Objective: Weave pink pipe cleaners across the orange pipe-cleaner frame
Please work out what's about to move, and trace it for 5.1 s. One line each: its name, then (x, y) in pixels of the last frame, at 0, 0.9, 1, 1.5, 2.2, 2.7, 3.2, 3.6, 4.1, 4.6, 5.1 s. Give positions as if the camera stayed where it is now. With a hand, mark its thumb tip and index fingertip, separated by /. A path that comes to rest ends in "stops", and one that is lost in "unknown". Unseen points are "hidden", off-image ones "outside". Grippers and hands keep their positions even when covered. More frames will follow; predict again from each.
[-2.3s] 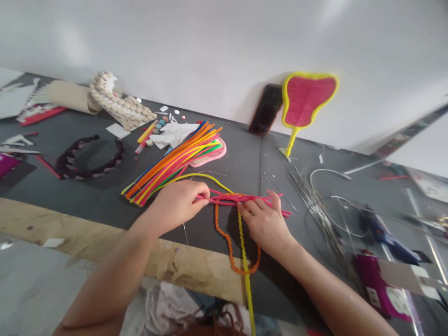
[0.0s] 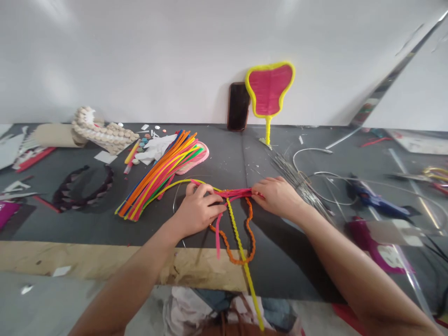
left hand: (222, 211)/(227, 210) (225, 198)/(231, 196) (225, 198)/(232, 196) (225, 198)/(235, 193) (223, 199)/(235, 193) (223, 201)/(232, 195) (223, 201)/(232, 196) (224, 199)/(226, 194) (222, 196)/(226, 194) (222, 197)/(229, 198) (223, 200)/(227, 199)
right hand: (253, 194)/(256, 196) (251, 192)/(253, 194) (254, 191)/(254, 192) (247, 192)/(240, 191) (240, 204)/(244, 205) (242, 197)/(242, 198) (240, 199)/(242, 201) (237, 195)/(242, 200) (237, 194)/(240, 197) (241, 192)/(242, 196) (238, 186)/(238, 193)

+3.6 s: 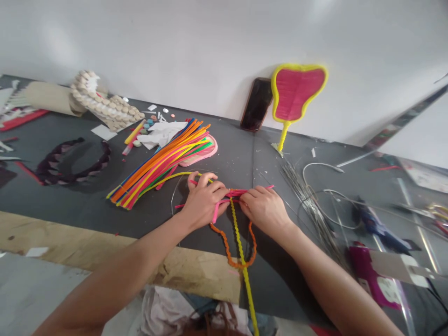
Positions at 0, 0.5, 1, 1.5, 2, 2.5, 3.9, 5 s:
right hand: (241, 199)/(245, 204) (241, 198)/(243, 200) (245, 196)/(245, 199) (244, 190)/(243, 197) (242, 197)/(235, 205) (240, 193)/(238, 195) (235, 192)/(235, 196) (232, 193)/(234, 198)

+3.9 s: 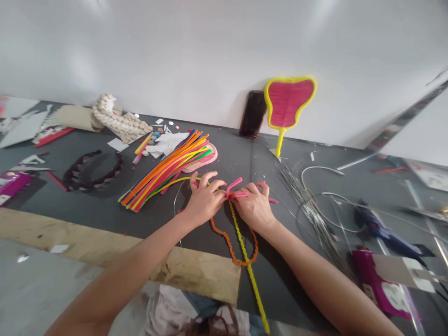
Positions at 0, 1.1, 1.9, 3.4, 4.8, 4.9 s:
left hand: (226, 196)/(225, 199) (227, 196)/(224, 202) (231, 205)/(229, 192) (253, 282)/(262, 270) (235, 226)/(231, 199) (236, 226)/(231, 200)
right hand: (234, 196)/(234, 200) (230, 197)/(233, 202) (231, 194)/(229, 197) (240, 198)/(239, 201) (246, 198)/(243, 199) (250, 196)/(247, 198)

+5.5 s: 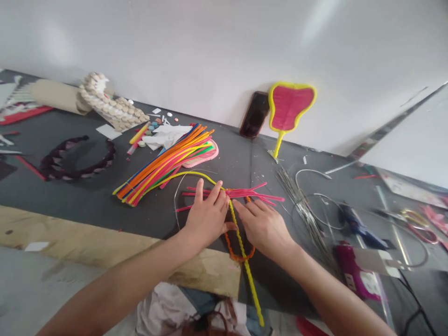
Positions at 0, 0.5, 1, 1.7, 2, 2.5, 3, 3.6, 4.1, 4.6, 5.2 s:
orange pipe-cleaner frame with yellow stem and pink strands: (235, 222) (235, 222) (235, 221) (235, 220) (235, 220) (234, 220) (234, 218) (234, 219) (234, 219) (233, 218) (296, 201)
left hand: (238, 222)/(231, 198) (238, 225)/(231, 197) (238, 225)/(232, 198) (238, 228)/(235, 199) (238, 224)/(234, 196) (239, 223)/(233, 198) (239, 224)/(234, 198) (239, 223)/(234, 200) (193, 173)/(197, 164) (186, 178)/(192, 164) (210, 184)/(209, 159)
right hand: (245, 217)/(235, 204) (233, 212)/(230, 196) (231, 212)/(232, 197) (232, 210)/(231, 197) (234, 208)/(232, 194) (233, 206)/(236, 194) (236, 204)/(235, 191) (242, 199)/(244, 191) (277, 195)/(274, 195) (237, 222)/(240, 226) (297, 210)/(291, 218)

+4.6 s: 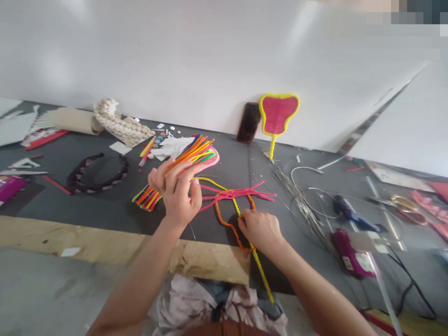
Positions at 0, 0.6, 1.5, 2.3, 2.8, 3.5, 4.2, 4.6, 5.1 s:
orange pipe-cleaner frame with yellow stem and pink strands: (239, 216) (288, 191) (276, 195) (297, 189) (293, 188) (236, 197) (236, 195) (274, 179) (253, 191)
left hand: (197, 182)/(201, 170) (217, 183)/(215, 164) (253, 168)/(255, 165) (241, 273)/(251, 235) unknown
right hand: (242, 219)/(246, 223) (290, 199)/(286, 207) (280, 204)/(274, 212) (296, 194)/(298, 206) (292, 191)/(296, 203) (240, 203)/(241, 206) (240, 199)/(240, 205) (278, 182)/(274, 195) (259, 199)/(257, 207)

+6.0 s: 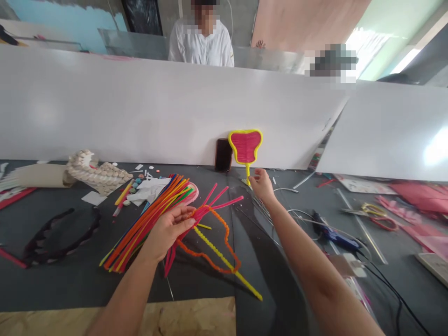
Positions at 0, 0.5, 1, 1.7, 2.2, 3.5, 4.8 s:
orange pipe-cleaner frame with yellow stem and pink strands: (206, 241) (202, 239) (204, 238) (204, 237) (204, 239) (206, 242) (174, 276)
pink fan with yellow rim and handle: (246, 147) (244, 147) (266, 138) (255, 141) (255, 141) (244, 147) (225, 172)
left hand: (197, 218)/(196, 209) (194, 217)/(192, 214) (194, 216)/(193, 215) (196, 216)/(193, 215) (195, 217)/(194, 216) (195, 221)/(199, 215) (167, 237)/(173, 233)
right hand: (248, 177)/(251, 171) (244, 167)/(248, 155) (257, 156)/(256, 158) (248, 156)/(249, 157) (249, 157)/(249, 159) (247, 167)/(252, 166) (244, 222)/(233, 218)

